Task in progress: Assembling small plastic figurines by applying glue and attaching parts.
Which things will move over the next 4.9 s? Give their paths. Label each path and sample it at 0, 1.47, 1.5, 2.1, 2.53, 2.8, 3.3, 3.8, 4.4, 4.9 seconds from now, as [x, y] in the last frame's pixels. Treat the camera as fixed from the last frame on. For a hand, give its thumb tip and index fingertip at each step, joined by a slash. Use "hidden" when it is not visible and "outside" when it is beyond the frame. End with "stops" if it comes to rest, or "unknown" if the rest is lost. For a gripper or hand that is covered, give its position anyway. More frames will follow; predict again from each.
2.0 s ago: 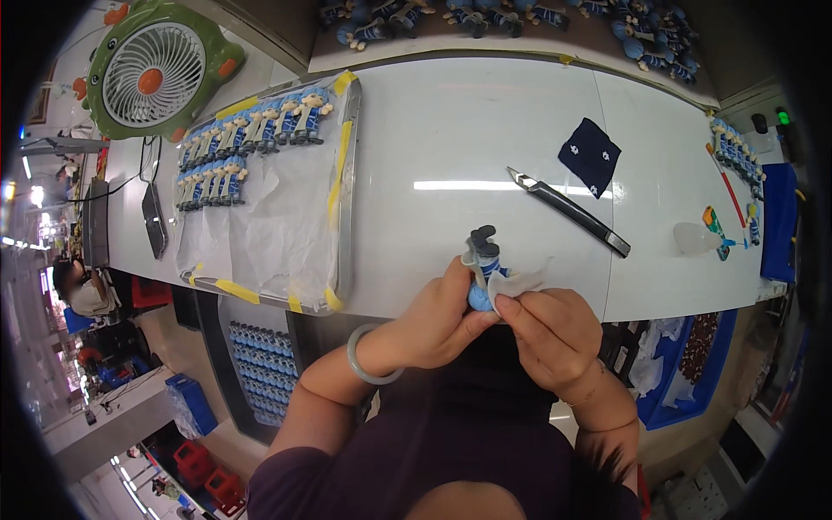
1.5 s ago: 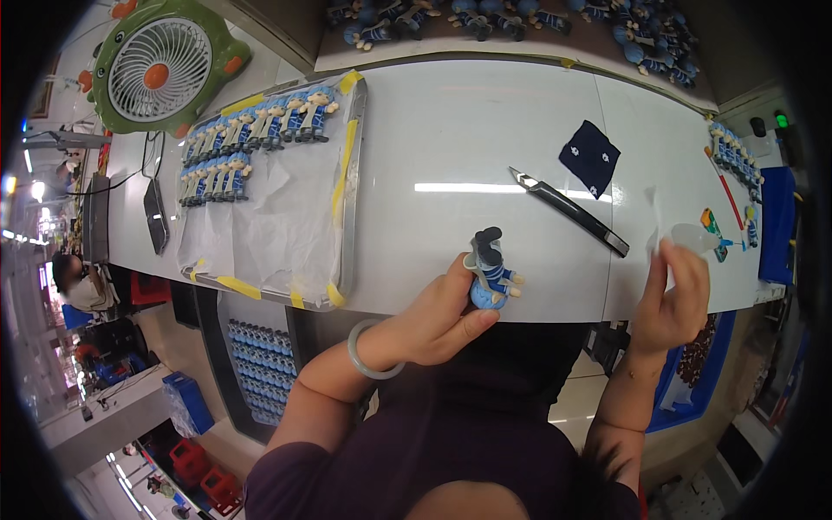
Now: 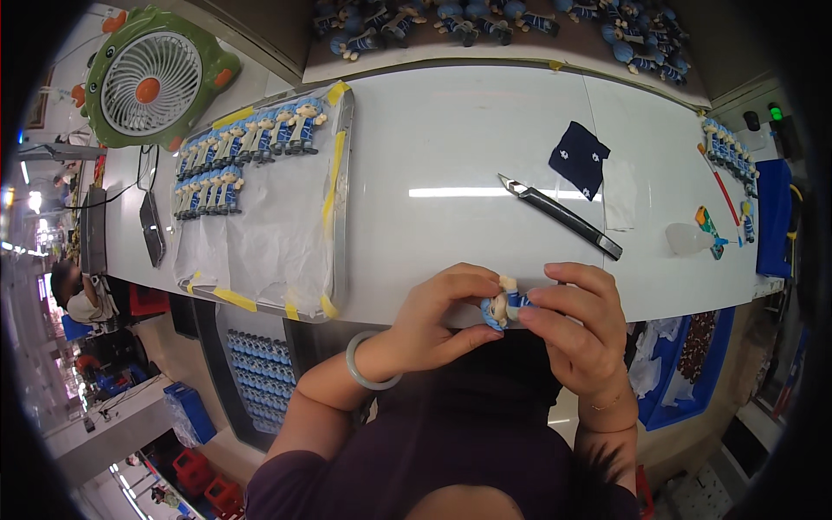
blue-haired plastic figurine: [510, 303] [489, 290] [489, 291] [494, 292] [495, 294] [494, 294] [494, 293] [486, 294] [481, 282] [486, 276]
white tissue: [620, 198] [620, 198] [620, 198] [620, 198] [620, 198] [620, 198] [620, 198] [620, 198] [619, 262] [580, 251]
glue bottle with blue nozzle: [689, 239] [629, 300] [618, 302] [582, 315] [581, 313] [581, 314] [589, 310] [688, 227] stops
left hand: [495, 337]/[502, 278] [485, 328]/[474, 275] [488, 326]/[473, 274] [492, 324]/[478, 274] [485, 333]/[480, 276] [487, 333]/[481, 276] [486, 329]/[480, 276] [483, 326]/[476, 282] [483, 318]/[470, 269] [489, 314]/[472, 263]
right hand: [532, 330]/[527, 311] [621, 294]/[634, 266] [610, 300]/[621, 272] [587, 314]/[579, 298] [586, 314]/[577, 299] [586, 317]/[577, 303] [595, 306]/[586, 290] [673, 228]/[688, 212] [605, 252]/[603, 246] [577, 279]/[580, 273]

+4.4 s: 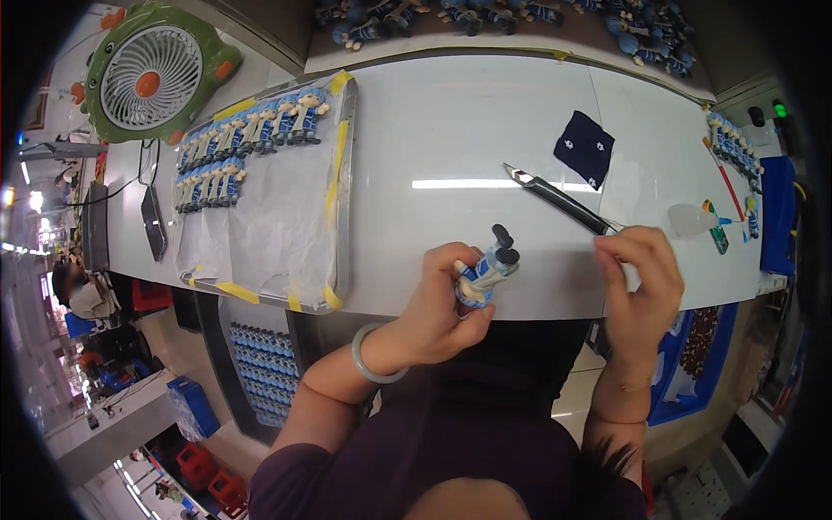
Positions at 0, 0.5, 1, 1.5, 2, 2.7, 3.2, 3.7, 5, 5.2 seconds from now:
blue-haired plastic figurine: [485, 273] [491, 267] [496, 276] [498, 273] [500, 285] [505, 285] [505, 286] [502, 282] [489, 271] [490, 273]
white tissue: [625, 253] [587, 242] [656, 210] [637, 174] stops
glue bottle with blue nozzle: [692, 220] [692, 220] [692, 220] [691, 218] [618, 298] [588, 302] [585, 302] [603, 293] [685, 172] [685, 171]
left hand: [487, 310]/[474, 260] [493, 307]/[476, 254] [499, 304]/[480, 262] [489, 310]/[489, 258] [505, 319]/[493, 270] [503, 317]/[495, 268] [503, 318]/[494, 269] [501, 318]/[493, 266] [483, 304]/[476, 259] [485, 307]/[482, 262]
right hand: [611, 243]/[609, 238] [583, 271]/[586, 264] [645, 245]/[652, 227] [687, 233]/[717, 206] [610, 298]/[626, 268] [603, 302]/[586, 287] [593, 303]/[583, 289] [613, 285]/[611, 268] [666, 184]/[678, 169] [666, 184]/[678, 170]

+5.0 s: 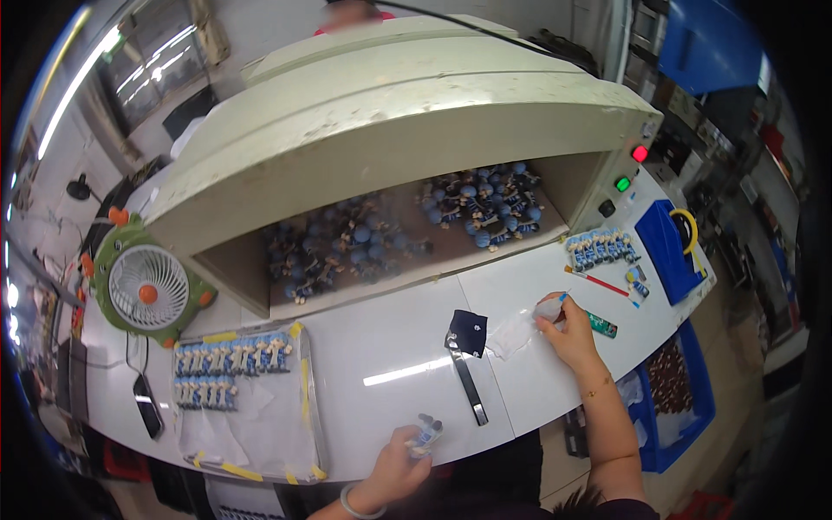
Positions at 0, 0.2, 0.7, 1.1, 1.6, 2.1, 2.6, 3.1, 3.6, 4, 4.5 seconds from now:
blue-haired plastic figurine: [424, 437] [424, 437] [434, 435] [438, 435] [441, 436] [441, 433] [440, 441] [400, 423] [394, 430] [387, 429] [399, 429]
glue bottle with blue nozzle: [549, 309] [548, 309] [550, 307] [553, 307] [554, 307] [555, 305] [554, 312] [562, 305] [476, 421] [463, 428] [468, 418]
left hand: [427, 458]/[413, 432] [428, 459]/[416, 432] [436, 459]/[424, 432] [442, 459]/[430, 432] [445, 458]/[432, 431] [443, 456]/[431, 429] [443, 464]/[432, 437] [419, 445]/[405, 417] [408, 456]/[405, 419] [403, 452]/[401, 421] [419, 454]/[402, 412]
right hand: [540, 324]/[547, 307] [541, 323]/[547, 308] [544, 321]/[549, 305] [546, 321]/[549, 306] [548, 320]/[550, 306] [547, 321]/[549, 305] [548, 326]/[550, 311] [558, 313]/[558, 293] [469, 434]/[468, 419] [456, 440]/[453, 421] [490, 417]/[461, 404]

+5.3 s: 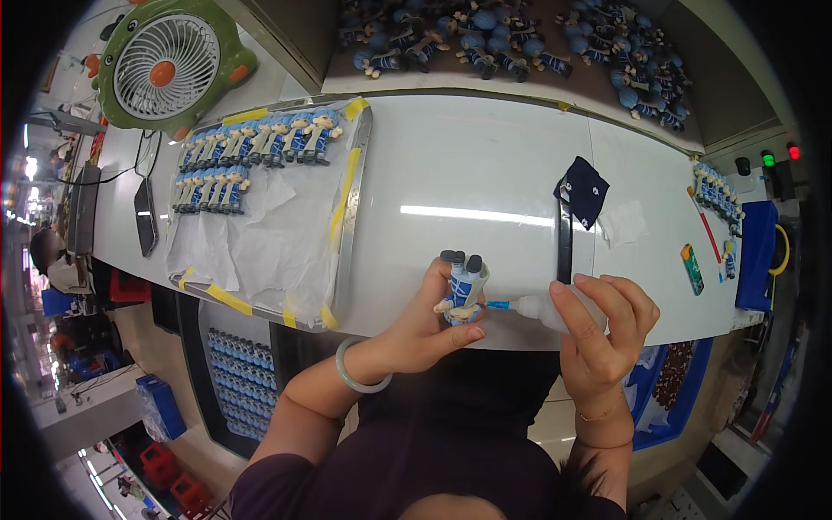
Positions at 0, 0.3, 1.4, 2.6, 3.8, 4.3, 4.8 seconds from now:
blue-haired plastic figurine: [464, 289] [462, 288] [493, 300] [513, 293] [480, 292] [489, 294] [490, 295]
glue bottle with blue nozzle: [556, 309] [554, 310] [673, 257] stops
left hand: [480, 335]/[466, 255] [482, 334]/[463, 253] [481, 339]/[491, 297] [489, 322]/[498, 291] [471, 321]/[478, 288] stops
right hand: [574, 314]/[559, 290] [569, 320]/[558, 292] [497, 318]/[475, 325] [507, 309]/[478, 293] [477, 304]/[459, 306] [484, 305]/[465, 307] [485, 304]/[468, 308]

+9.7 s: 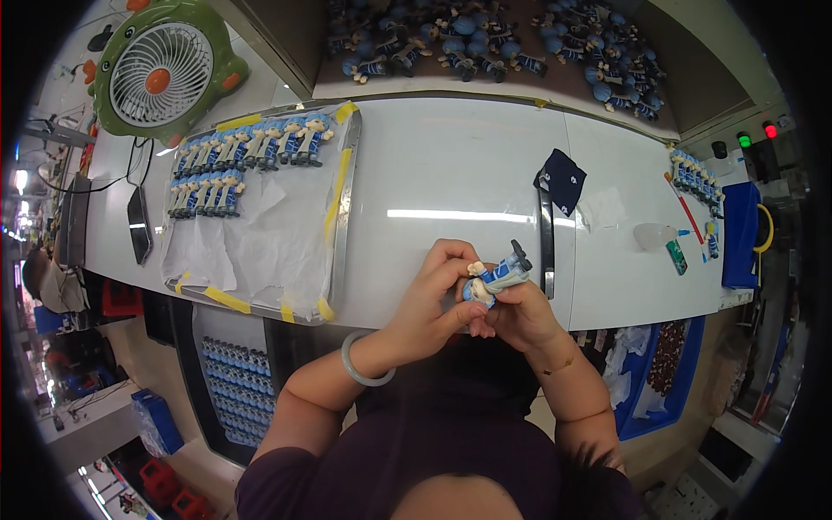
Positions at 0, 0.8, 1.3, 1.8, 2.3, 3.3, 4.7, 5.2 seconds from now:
blue-haired plastic figurine: [495, 278] [493, 278] [507, 259] [497, 269] [495, 261] [484, 268] stops
glue bottle with blue nozzle: [653, 237] [653, 237] [653, 237] [653, 237] [653, 237] [653, 237] [588, 284] [561, 281]
left hand: [484, 312]/[486, 275] [485, 313]/[483, 282] [500, 298]/[491, 265] [496, 307]/[490, 274] [485, 292]/[489, 269] [472, 294]/[481, 247] [484, 305]/[480, 249] [470, 304]/[474, 249]
right hand: [494, 287]/[467, 287] [499, 291]/[471, 287] [509, 270]/[475, 268] [507, 280]/[476, 282] [511, 273]/[479, 281] [496, 281]/[468, 280] [580, 291]/[591, 267] [577, 288]/[567, 270]

